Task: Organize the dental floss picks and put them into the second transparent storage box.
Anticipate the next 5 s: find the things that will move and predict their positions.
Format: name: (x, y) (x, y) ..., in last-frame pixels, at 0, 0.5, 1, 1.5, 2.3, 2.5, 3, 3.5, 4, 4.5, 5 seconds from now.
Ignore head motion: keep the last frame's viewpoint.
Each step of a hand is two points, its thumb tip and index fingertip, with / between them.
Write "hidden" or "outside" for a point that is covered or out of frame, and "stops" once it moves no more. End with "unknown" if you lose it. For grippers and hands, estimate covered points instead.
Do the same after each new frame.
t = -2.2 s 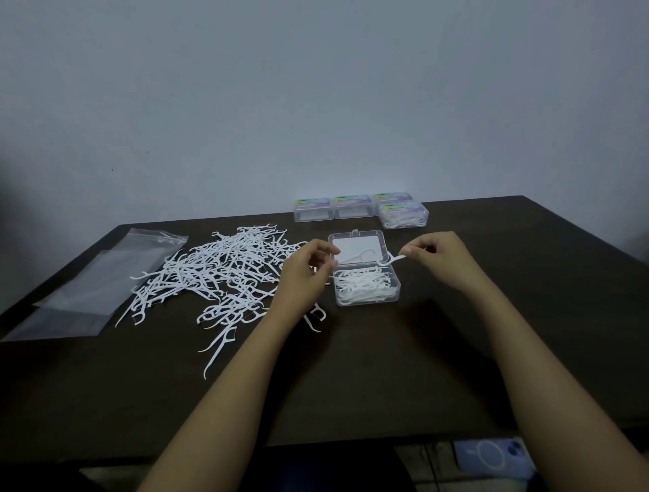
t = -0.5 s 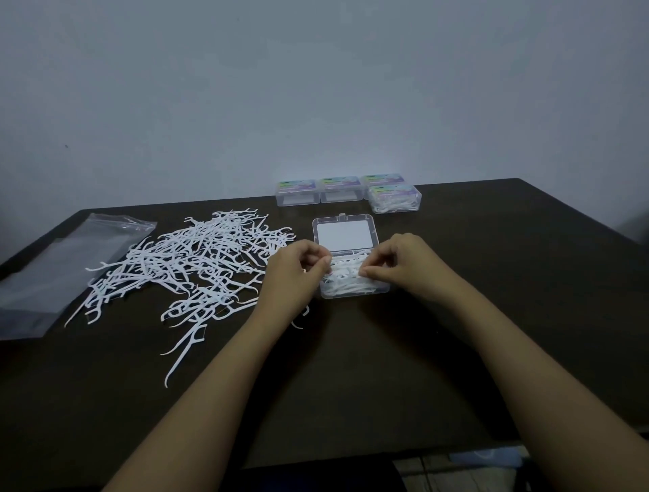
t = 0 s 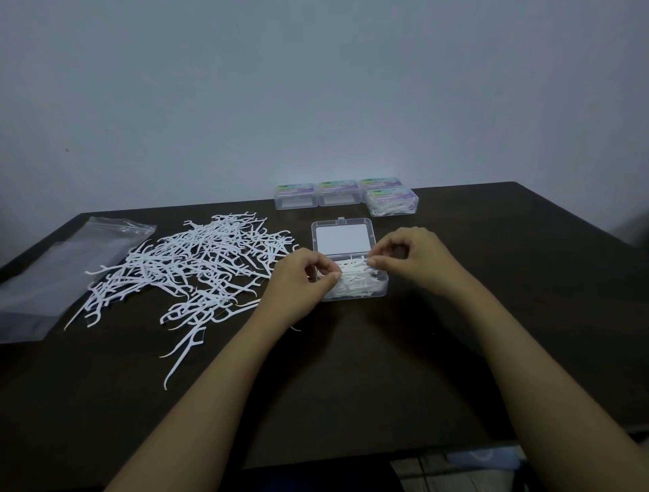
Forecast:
white dental floss pick: (353, 263) (352, 276) (351, 263) hidden hidden hidden hidden hidden hidden hidden hidden
white dental floss pick: hidden hidden hidden hidden hidden hidden (290, 247) (339, 228) (376, 217) (359, 242) (352, 260)
small bunch of white floss picks: hidden hidden hidden hidden hidden hidden (221, 282) (299, 231) (350, 250) (337, 257) (339, 268)
left hand: (337, 273)/(341, 274) (338, 280)/(338, 281) (320, 256)/(320, 261) (241, 289)/(229, 260) (211, 305)/(213, 304) (204, 299)/(214, 296) (206, 282)/(208, 279) (286, 241)/(288, 237) (344, 262)/(344, 252) (323, 261)/(326, 257) (344, 272)/(342, 254)
right hand: (363, 260)/(365, 258) (360, 277)/(359, 277) (363, 257)/(365, 262) (266, 300)/(272, 278) (285, 292)/(275, 283) (282, 287)/(275, 282) (296, 253)/(296, 255) (349, 250)/(348, 247) (395, 218)/(391, 230) (375, 237)/(366, 234) (363, 255)/(356, 248)

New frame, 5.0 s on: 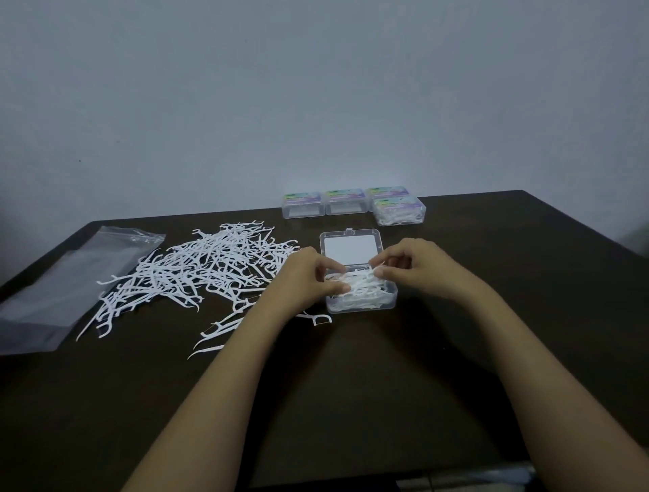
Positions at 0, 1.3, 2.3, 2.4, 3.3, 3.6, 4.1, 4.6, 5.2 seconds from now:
white dental floss pick: (308, 317) (301, 316) (363, 275) (367, 276) hidden hidden hidden hidden hidden
left hand: (352, 284)/(350, 266) (284, 288)/(273, 289) (274, 287)/(289, 282) (274, 283)/(288, 280) (364, 262)/(364, 240) (345, 263)/(339, 240) (348, 284)/(346, 265) (314, 260)/(310, 226) (240, 336)/(210, 285)
right hand: (371, 268)/(364, 260) (305, 318)/(317, 310) (372, 278)/(368, 270) (378, 278)/(381, 276) (385, 251)/(389, 265) (382, 243)/(375, 254) (379, 240)/(371, 270) (365, 240)/(354, 261) (255, 306)/(253, 278)

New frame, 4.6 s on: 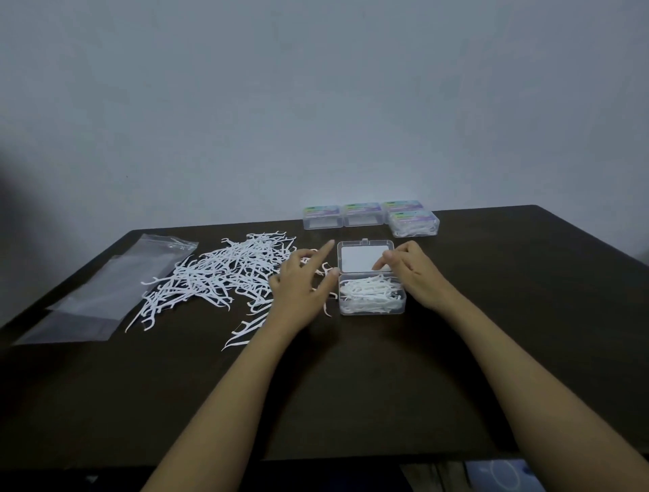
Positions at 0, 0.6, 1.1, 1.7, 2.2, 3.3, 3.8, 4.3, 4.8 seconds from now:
white dental floss pick: hidden hidden hidden hidden hidden (365, 248) (356, 253) (361, 270) (367, 276)
left hand: (334, 266)/(331, 235) (267, 333)/(240, 287) (254, 315)/(251, 314) (256, 325)/(248, 325) (261, 331)/(252, 329) (377, 271)/(372, 266) (352, 253)/(349, 239) (355, 266)/(361, 263) (356, 265)/(360, 263)
right hand: (381, 249)/(370, 267) (281, 306)/(278, 281) (288, 290)/(289, 289) (284, 302)/(290, 288) (288, 300)/(295, 305) (383, 255)/(383, 251) (378, 261)/(377, 255) (380, 257)/(379, 252) (390, 253)/(388, 250)

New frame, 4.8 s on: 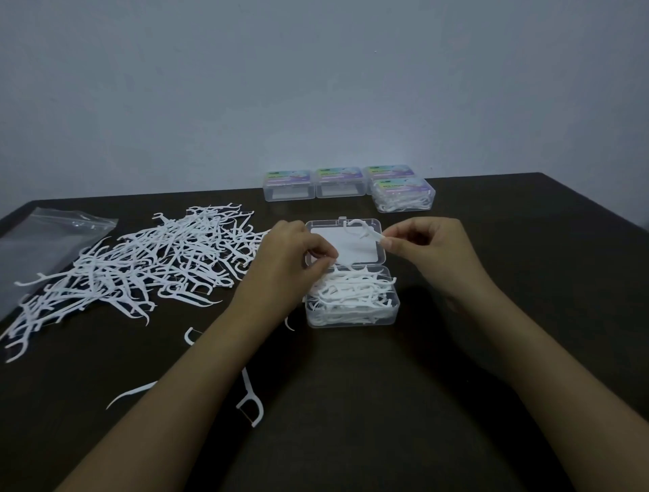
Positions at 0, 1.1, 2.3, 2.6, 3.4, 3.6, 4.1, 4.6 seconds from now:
white dental floss pick: (369, 230) (350, 264) (347, 271) (351, 267) hidden hidden hidden hidden
left hand: (332, 255)/(337, 252) (324, 273)/(325, 274) (324, 268)/(334, 264) (350, 270)/(343, 263) (379, 310)/(362, 253) (371, 285)/(347, 240) (404, 346)/(393, 335) (396, 338)/(398, 331)
right hand: (379, 239)/(377, 235) (369, 251)/(362, 253) (363, 260)/(350, 257) (365, 255)/(354, 253) (368, 230)/(368, 203) (369, 228)/(374, 199) stops

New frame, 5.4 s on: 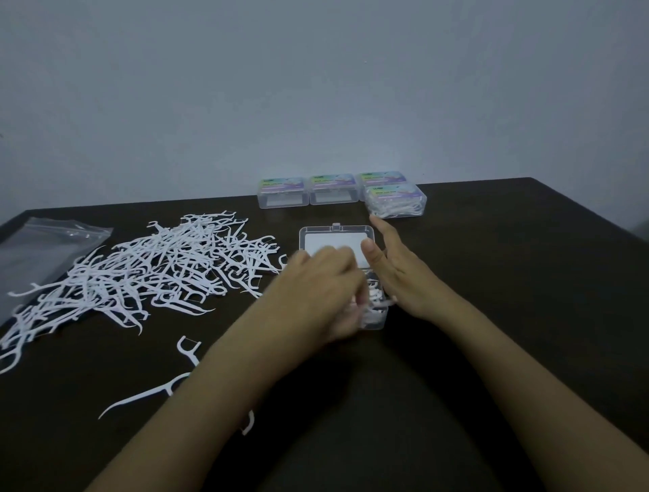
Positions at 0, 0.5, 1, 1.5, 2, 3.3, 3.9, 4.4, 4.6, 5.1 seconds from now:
white dental floss pick: (371, 301) (338, 262) (347, 274) (350, 280) hidden hidden hidden hidden hidden hidden
white dental floss pick: (240, 398) (240, 398) (240, 398) (240, 398) (240, 398) (231, 335) (251, 336) (346, 281) (345, 294) (358, 266)
white dental floss pick: hidden hidden hidden hidden hidden (208, 305) (232, 306) (289, 238) (320, 227) (336, 248)
left hand: (361, 308)/(355, 314) (340, 268)/(331, 261) (349, 289)/(343, 275) (342, 285)/(341, 275) (321, 271)/(332, 248) (191, 292)/(200, 291) (212, 286)/(224, 287) (269, 245)/(274, 246) (310, 238)/(308, 239) (322, 251)/(323, 251)
right hand: (363, 236)/(365, 209) (354, 240)/(361, 213) (381, 261)/(342, 256) (375, 265)/(359, 276) (327, 277)/(323, 273) (230, 325)/(218, 325) (253, 332)/(253, 329) (334, 268)/(332, 266) (330, 287)/(326, 286) (339, 260)/(358, 251)

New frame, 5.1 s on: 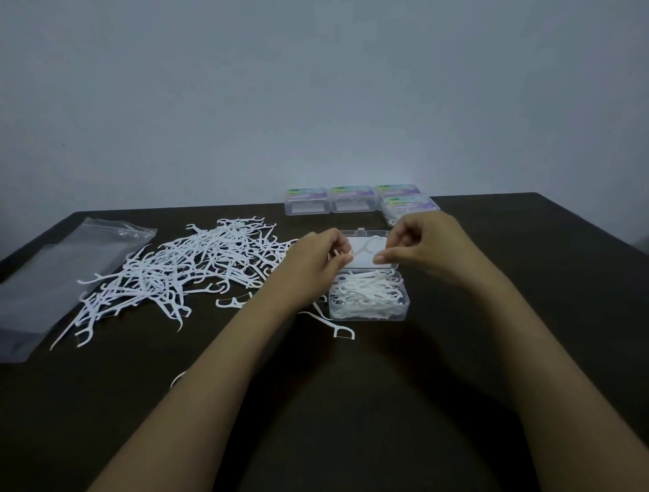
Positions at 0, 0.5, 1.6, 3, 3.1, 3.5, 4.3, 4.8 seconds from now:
white dental floss pick: (383, 264) (376, 269) (377, 274) (375, 277) (375, 274) (379, 267) (386, 282) (387, 284)
white dental floss pick: (363, 249) (363, 271) (348, 271) hidden hidden hidden hidden hidden
left hand: (350, 251)/(351, 251) (367, 263)/(364, 260) (324, 268)/(335, 264) (355, 290)/(354, 289) (351, 280)/(352, 280) (348, 292)/(340, 292) (348, 301)/(344, 298) (350, 305)/(345, 302)
right hand: (367, 258)/(383, 250) (385, 264)/(381, 266) (388, 272)/(385, 269) (381, 278)/(388, 278) (384, 273)/(391, 276) (393, 258)/(399, 262) (400, 281)/(407, 282) (401, 283)/(409, 283)

